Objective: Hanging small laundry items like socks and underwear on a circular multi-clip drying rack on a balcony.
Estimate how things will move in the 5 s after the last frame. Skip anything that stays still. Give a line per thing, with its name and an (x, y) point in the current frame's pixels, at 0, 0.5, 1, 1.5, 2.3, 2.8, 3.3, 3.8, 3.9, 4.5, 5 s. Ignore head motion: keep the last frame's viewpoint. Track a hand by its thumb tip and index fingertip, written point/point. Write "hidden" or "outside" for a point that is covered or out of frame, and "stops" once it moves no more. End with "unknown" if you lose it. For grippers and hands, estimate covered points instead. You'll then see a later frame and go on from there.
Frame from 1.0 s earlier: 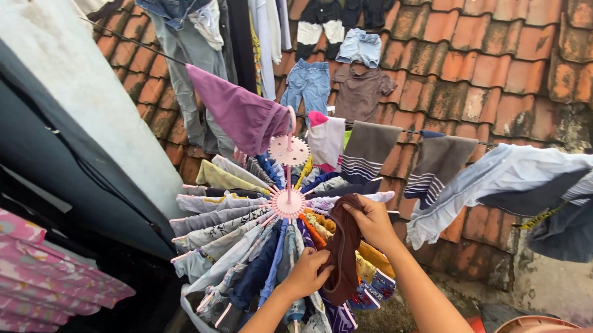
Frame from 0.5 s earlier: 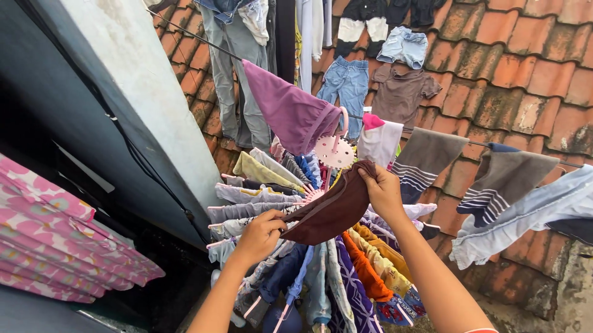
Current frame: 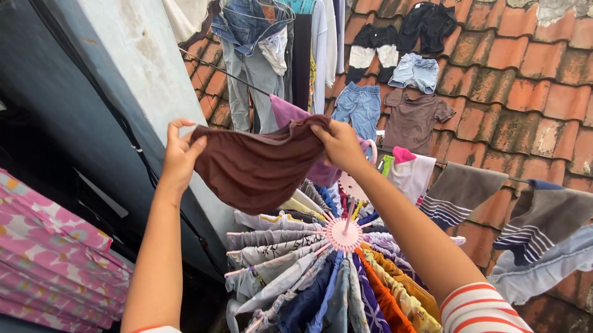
brown underwear: (258, 165) (237, 84) (240, 81) (229, 100) (229, 100) (238, 111) stops
left hand: (207, 140)/(195, 126) (186, 52)/(194, 48) (192, 51)/(199, 43) (195, 49)/(199, 49) (198, 95)/(202, 57) (250, 232)/(249, 215) (291, 275)/(287, 264) outside/(299, 329) outside/(307, 332) (288, 324)/(285, 316) (282, 308)/(276, 299)
right hand: (315, 127)/(313, 135) (281, 62)/(285, 62) (283, 65)/(298, 52) (255, 93)/(263, 97) (282, 125)/(280, 109) (382, 301)/(380, 292) outside/(410, 328) outside outside outside outside

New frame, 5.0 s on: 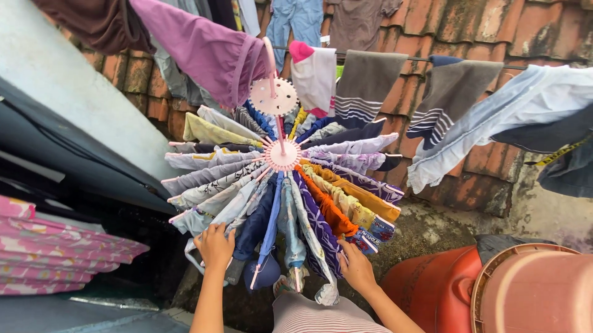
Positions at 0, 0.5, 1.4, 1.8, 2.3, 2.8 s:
gray striped sock: (364, 88) (377, 89) (384, 95) (382, 93) (390, 95) (389, 99)
gray striped sock with blue heel: (449, 97) (449, 97) (449, 101) (455, 102) (450, 103) (464, 103)
left hand: (233, 229)/(227, 223) (362, 89)/(371, 61) (448, 81)/(446, 59) (449, 66)/(448, 47) (380, 63)/(385, 53) (308, 65)/(309, 56)
right hand: (339, 254)/(337, 241) (374, 262)/(370, 250) (487, 79)/(493, 74) (499, 70)/(495, 62) (494, 68)/(492, 60) (423, 69)/(420, 63)

